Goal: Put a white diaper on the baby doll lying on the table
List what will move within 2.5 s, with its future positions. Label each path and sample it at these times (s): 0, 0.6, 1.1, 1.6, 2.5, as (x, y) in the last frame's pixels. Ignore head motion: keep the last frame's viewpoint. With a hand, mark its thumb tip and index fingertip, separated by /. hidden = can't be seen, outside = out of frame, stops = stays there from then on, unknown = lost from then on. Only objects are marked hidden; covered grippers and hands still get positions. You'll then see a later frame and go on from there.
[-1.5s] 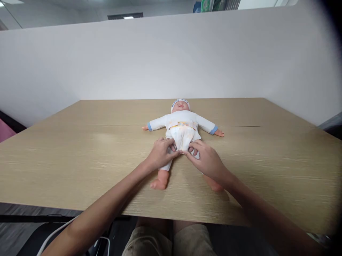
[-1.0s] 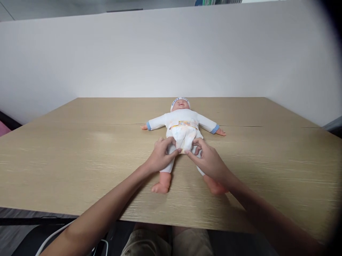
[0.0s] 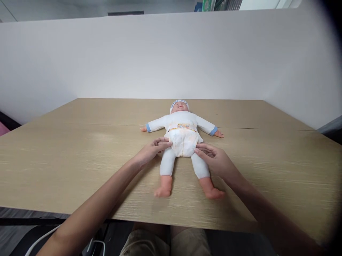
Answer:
baby doll in white outfit: (182, 127) (182, 127) outside outside outside
white diaper: (183, 142) (183, 141) outside outside outside
left hand: (172, 144)/(172, 143) (165, 125)/(161, 122) outside/(160, 225) outside outside
right hand: (194, 149)/(193, 147) (199, 126)/(202, 127) (242, 192)/(231, 179) outside outside

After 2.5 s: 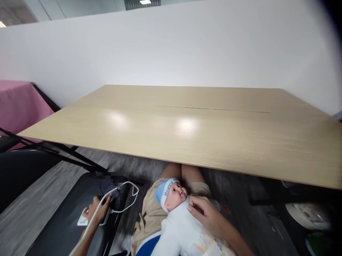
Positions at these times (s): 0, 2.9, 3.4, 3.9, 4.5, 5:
baby doll in white outfit: (190, 238) (199, 241) (200, 237) stops
white diaper: (215, 249) outside outside outside stops

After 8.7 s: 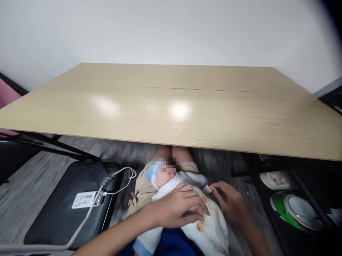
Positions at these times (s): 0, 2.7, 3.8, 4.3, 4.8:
baby doll in white outfit: (190, 208) (178, 219) (188, 115) (184, 88) (184, 82)
white diaper: (209, 226) (185, 159) stops
right hand: (212, 188)/(211, 190) (198, 188)/(190, 178) (211, 108)/(213, 107) (204, 88)/(206, 83) (202, 89)/(207, 79)

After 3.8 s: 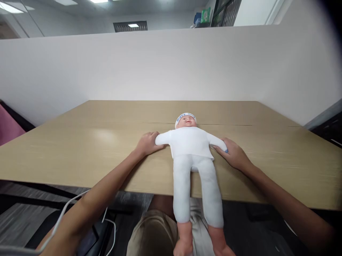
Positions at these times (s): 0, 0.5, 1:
baby doll in white outfit: (191, 153) (184, 123) (184, 118)
left hand: (167, 145)/(160, 139) (165, 120)/(158, 116) (165, 119)/(158, 113)
right hand: (215, 146)/(216, 143) (204, 123)/(205, 118) (202, 124)/(205, 115)

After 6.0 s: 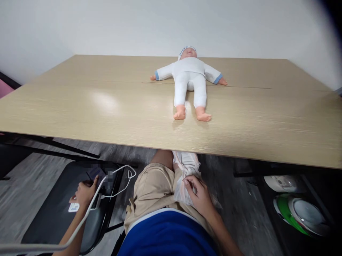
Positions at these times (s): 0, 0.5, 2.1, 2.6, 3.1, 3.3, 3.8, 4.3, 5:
white diaper: (188, 178) (188, 178) (188, 178) (188, 178) (188, 178) (188, 178) (191, 180) (241, 240) (194, 171)
right hand: (186, 181)/(184, 183) (185, 181)/(183, 184) (184, 181)/(183, 184) (185, 182)/(183, 184) (194, 179)/(192, 179) (202, 173)/(204, 172) (195, 175)/(196, 176) unknown

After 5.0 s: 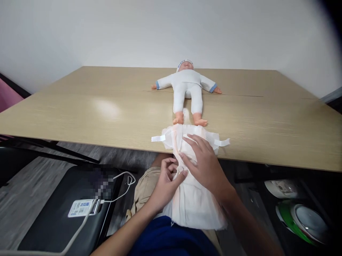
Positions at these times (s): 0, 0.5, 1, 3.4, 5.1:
white diaper: (191, 171) (183, 153) (185, 151) (185, 105) (183, 94)
left hand: (187, 170)/(176, 162) (175, 162)/(179, 157) (175, 117)/(185, 108) (175, 109)/(183, 100) (179, 79)/(177, 86)

